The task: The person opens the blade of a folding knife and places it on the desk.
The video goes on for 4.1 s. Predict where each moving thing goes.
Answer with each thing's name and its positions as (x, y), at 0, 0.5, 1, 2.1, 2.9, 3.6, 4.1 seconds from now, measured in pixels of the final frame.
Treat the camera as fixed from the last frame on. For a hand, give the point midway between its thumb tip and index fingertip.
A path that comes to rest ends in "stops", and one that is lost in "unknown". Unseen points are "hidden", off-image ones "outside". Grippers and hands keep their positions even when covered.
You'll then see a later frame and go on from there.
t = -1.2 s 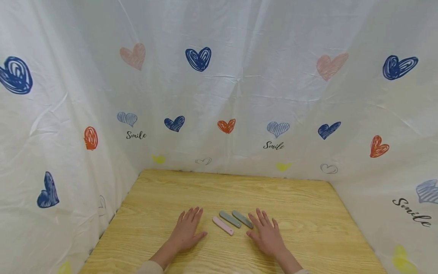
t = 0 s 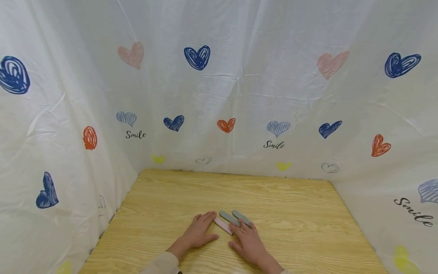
pink folding knife: (223, 225) (224, 229) (225, 237) (228, 239) (230, 232) (230, 233) (233, 249)
left hand: (214, 227) (215, 233) (214, 241) (217, 242) (218, 234) (217, 234) (221, 241)
right hand: (227, 237) (229, 238) (231, 241) (233, 243) (235, 237) (234, 235) (223, 245)

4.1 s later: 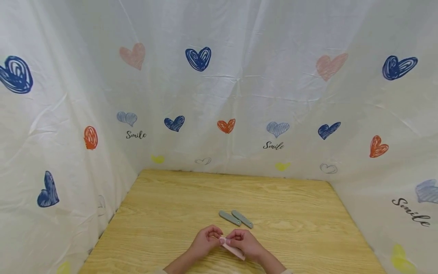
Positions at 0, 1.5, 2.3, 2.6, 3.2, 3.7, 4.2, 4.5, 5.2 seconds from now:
pink folding knife: (233, 249) (231, 248) (228, 229) (229, 228) (230, 221) (230, 223) (228, 231) stops
left hand: (221, 241) (217, 241) (207, 228) (208, 227) (209, 221) (208, 223) (206, 229) stops
right hand: (223, 245) (233, 234) (245, 226) (247, 224) (249, 222) (251, 223) (252, 235) stops

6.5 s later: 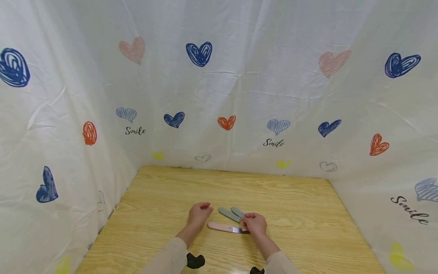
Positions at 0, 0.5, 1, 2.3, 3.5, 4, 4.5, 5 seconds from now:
gray-green folding knife: (229, 215) (229, 215) (229, 215) (230, 209) (234, 236) (233, 235) (232, 238) (233, 241)
left hand: (208, 209) (215, 210) (217, 211) (218, 207) (223, 229) (223, 228) (222, 231) (223, 233)
right hand: (241, 221) (239, 221) (238, 221) (238, 212) (226, 231) stops

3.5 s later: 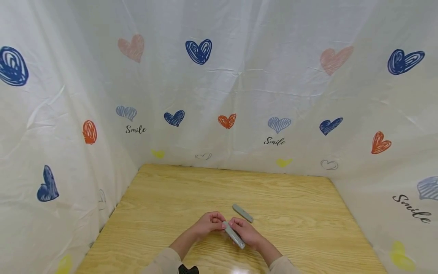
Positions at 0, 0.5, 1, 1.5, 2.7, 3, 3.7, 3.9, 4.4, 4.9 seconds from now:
gray-green folding knife: (234, 235) (233, 234) (233, 237) (233, 239) (225, 220) (225, 215) (225, 227) (227, 235) stops
left hand: (224, 227) (223, 226) (222, 230) (224, 231) (205, 217) (203, 216) (205, 226) (205, 232) stops
right hand: (226, 229) (228, 227) (225, 226) (227, 229) (244, 219) (243, 218) (248, 227) (248, 236) stops

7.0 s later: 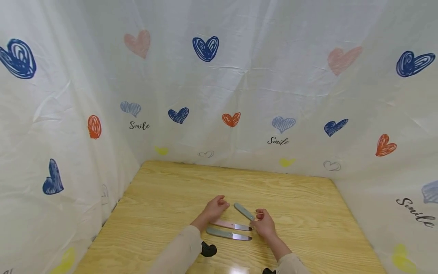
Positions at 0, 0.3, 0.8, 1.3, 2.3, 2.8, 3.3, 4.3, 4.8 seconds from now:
gray-green folding knife: (244, 212) (244, 212) (244, 212) (244, 213) (239, 215) (240, 211) (243, 220) (244, 228) (244, 224)
left hand: (225, 202) (230, 201) (234, 204) (237, 207) (234, 211) (234, 208) (238, 213) (235, 222) (230, 216)
right hand: (252, 220) (251, 221) (251, 222) (251, 221) (246, 216) (250, 210) (241, 214) (236, 217) (248, 204)

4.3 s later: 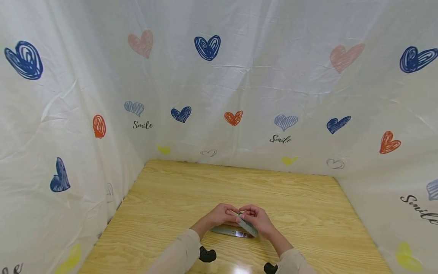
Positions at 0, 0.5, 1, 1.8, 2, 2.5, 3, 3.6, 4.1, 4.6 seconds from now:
gray-green folding knife: (247, 226) (247, 222) (240, 209) (236, 208) (236, 209) stops
left hand: (238, 220) (233, 214) (221, 204) (216, 204) (216, 206) (214, 207) (212, 208) stops
right hand: (239, 215) (251, 202) (260, 205) (256, 208) (255, 210) (253, 215) stops

